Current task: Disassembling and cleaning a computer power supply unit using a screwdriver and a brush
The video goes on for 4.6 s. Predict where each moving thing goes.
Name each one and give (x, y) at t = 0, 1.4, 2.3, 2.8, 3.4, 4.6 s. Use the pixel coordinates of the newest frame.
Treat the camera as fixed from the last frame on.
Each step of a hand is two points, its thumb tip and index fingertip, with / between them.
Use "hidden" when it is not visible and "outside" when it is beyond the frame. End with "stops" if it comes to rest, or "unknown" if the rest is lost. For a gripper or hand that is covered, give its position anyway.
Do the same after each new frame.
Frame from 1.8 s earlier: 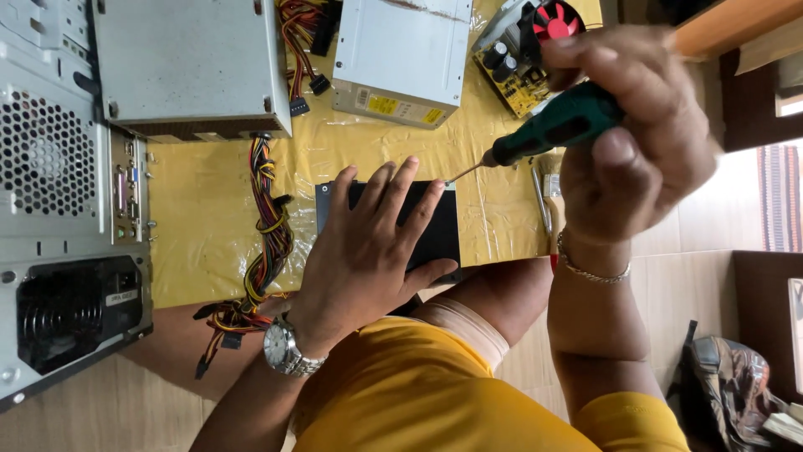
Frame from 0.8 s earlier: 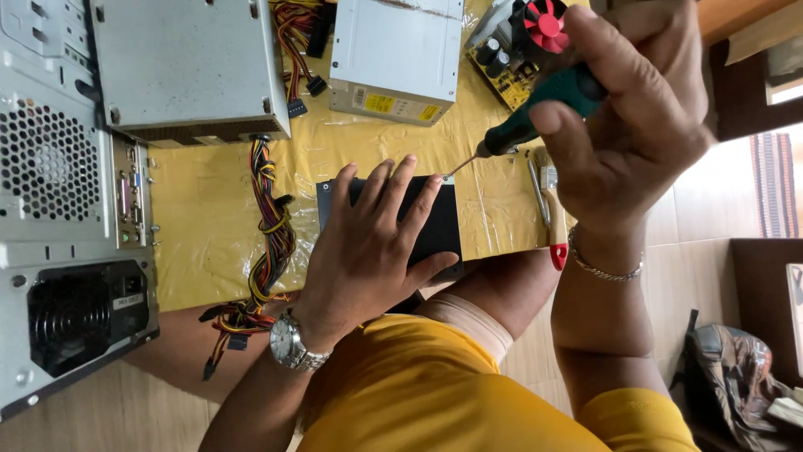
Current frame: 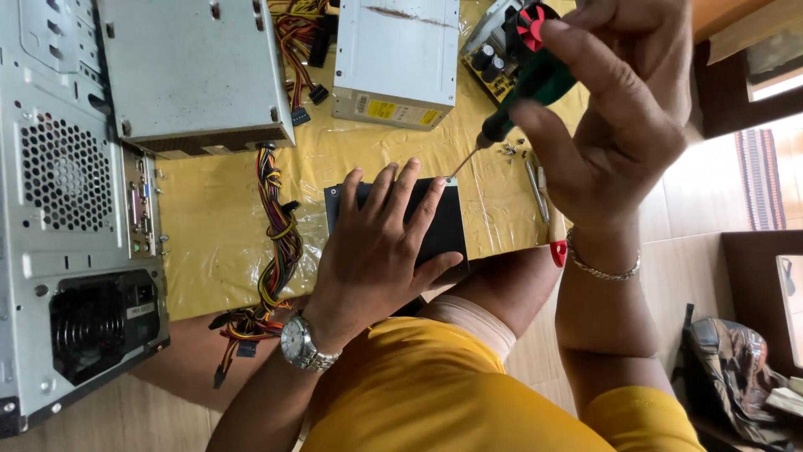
green-handled screwdriver: (512, 108) (524, 118) (572, 132) (595, 122) (661, 225) (624, 263)
left hand: (461, 255)/(436, 174) (464, 254)/(438, 174) (447, 182)/(458, 166) (463, 182)/(466, 174) (476, 175)/(470, 185) (480, 184)/(478, 152)
right hand: (507, 104)/(543, 33) (546, 115)/(563, 54) (570, 126)/(620, 62) (571, 113)/(663, 41) (663, 231)/(753, 204) (650, 263)/(697, 235)

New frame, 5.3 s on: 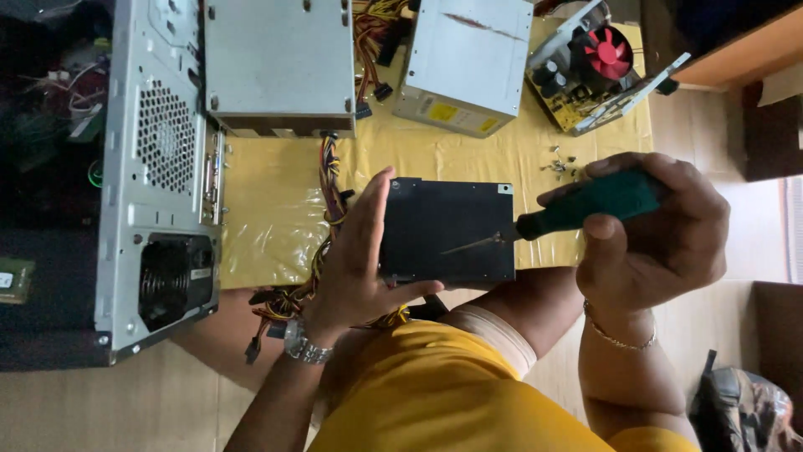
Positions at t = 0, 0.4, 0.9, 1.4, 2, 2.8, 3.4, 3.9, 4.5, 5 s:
green-handled screwdriver: (558, 216) (490, 140) (486, 156) (452, 121) (438, 123) (450, 129) (447, 127) (452, 130) stops
left hand: (445, 285)/(389, 182) (443, 281)/(389, 177) (445, 276)/(393, 177) (446, 277)/(393, 175) (444, 283)/(390, 181) (455, 286)/(401, 181) stops
right hand: (594, 216)/(661, 165) (519, 132)/(581, 77) (489, 156)/(560, 95) (494, 117)/(500, 43) (460, 112)/(476, 28) (456, 112)/(475, 58) (478, 133)/(462, 57) (485, 107)/(478, 50) (496, 104)/(484, 38) (500, 94)/(492, 24)

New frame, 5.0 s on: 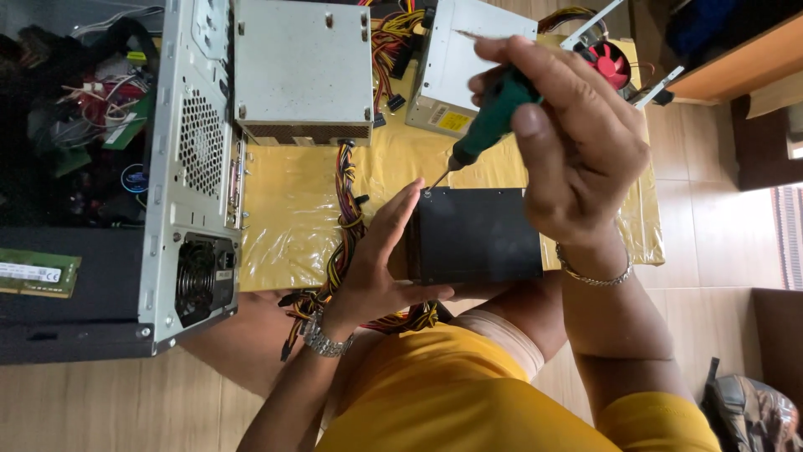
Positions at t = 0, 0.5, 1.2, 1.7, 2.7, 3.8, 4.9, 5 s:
green-handled screwdriver: (478, 136) (477, 133) (479, 143) (491, 142) (316, 362) (293, 339) (364, 367) (375, 364)
left hand: (455, 296)/(419, 192) (454, 299)/(419, 192) (455, 296)/(419, 191) (432, 217)/(430, 183) (403, 233)/(412, 199) (371, 201)/(379, 189) (446, 211)/(445, 185) (457, 205)/(456, 182)
right hand: (516, 106)/(510, 45) (503, 118)/(504, 50) (476, 133)/(495, 86) (497, 153)/(507, 97) (368, 251)/(373, 244) (312, 393)/(275, 365) (395, 392)/(381, 399) (407, 387)/(390, 394)

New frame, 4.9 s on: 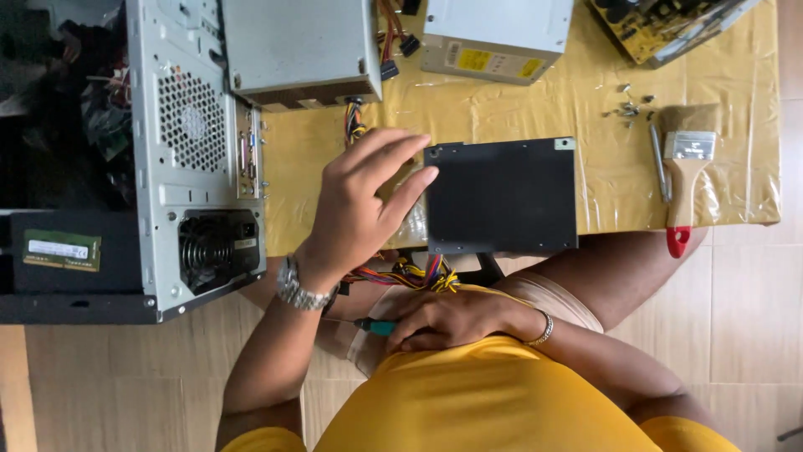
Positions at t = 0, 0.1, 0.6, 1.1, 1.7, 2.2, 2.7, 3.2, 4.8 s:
green-handled screwdriver: (375, 326) (385, 324) (458, 307) (517, 292) (579, 338) (728, 267) (648, 270) (604, 272) (551, 269)
left hand: (432, 169)/(431, 138) (450, 161)/(451, 134) (537, 122)/(532, 126) (591, 105)/(591, 113) (547, 241)/(567, 152) (498, 255)/(503, 191) (501, 258)/(494, 190) (500, 262)/(498, 192) (514, 270)/(504, 193)
right hand: (405, 352)/(391, 357) (415, 349)/(400, 353) (485, 318)/(467, 330) (555, 321)/(527, 316) (622, 360)/(610, 350) outside (732, 312)/(668, 249) (630, 322)/(580, 266) (613, 296)/(582, 246)

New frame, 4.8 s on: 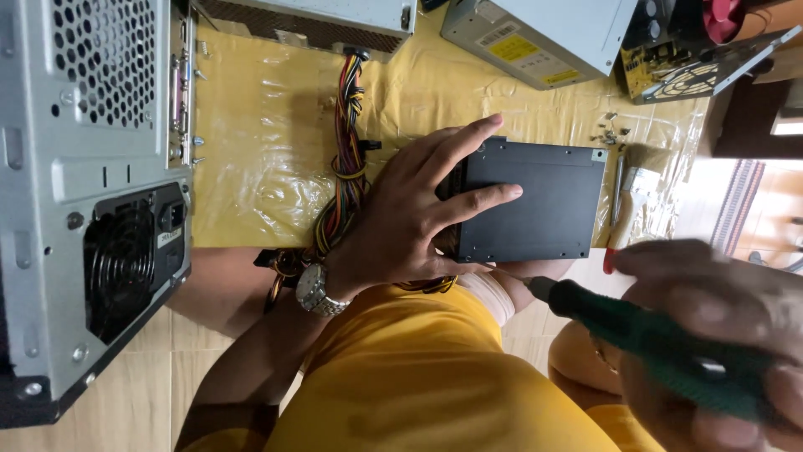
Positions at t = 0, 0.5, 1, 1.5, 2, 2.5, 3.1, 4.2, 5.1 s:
green-handled screwdriver: (624, 325) (627, 300) (645, 282) (637, 293) (655, 318) (671, 324) (695, 351) (664, 325) (698, 325)
left hand: (498, 273)/(519, 190) (494, 270)/(518, 188) (497, 262)/(517, 192) (497, 268)/(515, 188) (487, 272)/(482, 254) (479, 259)/(481, 255) (482, 257)/(482, 241) (477, 258)/(474, 250) (484, 257)/(480, 251)
right hand: (720, 383)/(681, 311) (716, 338)/(748, 325) (683, 363)/(693, 284) (737, 348)/outside (733, 371)/outside (722, 372)/outside (714, 416)/outside (667, 393)/outside outside/(799, 322)

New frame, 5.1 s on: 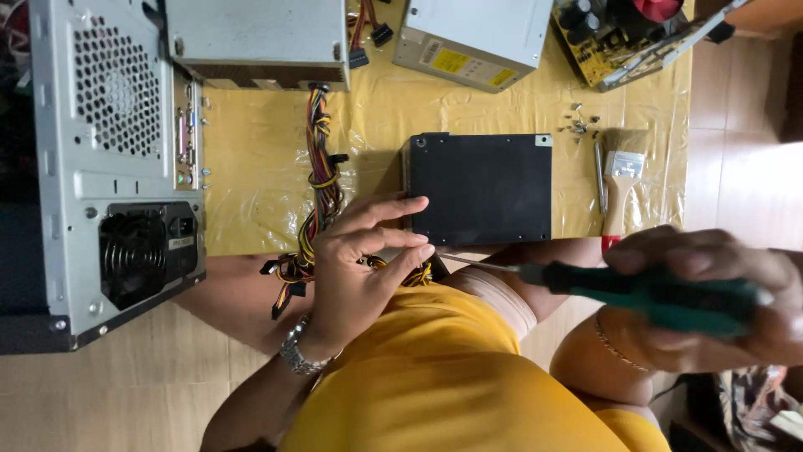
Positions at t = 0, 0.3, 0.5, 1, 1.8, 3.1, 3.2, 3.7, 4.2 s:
green-handled screwdriver: (609, 288) (667, 282) (699, 280) (730, 247) (727, 189) (683, 178) (682, 180) (684, 178) (686, 171)
left hand: (431, 250)/(425, 244) (440, 246)/(440, 238) (449, 240)/(450, 232) (458, 240)/(452, 236) (438, 239)/(427, 233) (597, 102)/(576, 105) (601, 99)/(577, 105) (646, 95)/(626, 102) (569, 225)/(554, 151)
right hand: (759, 302)/(685, 270) (723, 311)/outside (744, 310)/outside (762, 270)/outside (761, 216)/(766, 225) (688, 193)/(695, 200) (687, 194)/(693, 200) (690, 199)/(698, 208) (669, 225)/(696, 221)

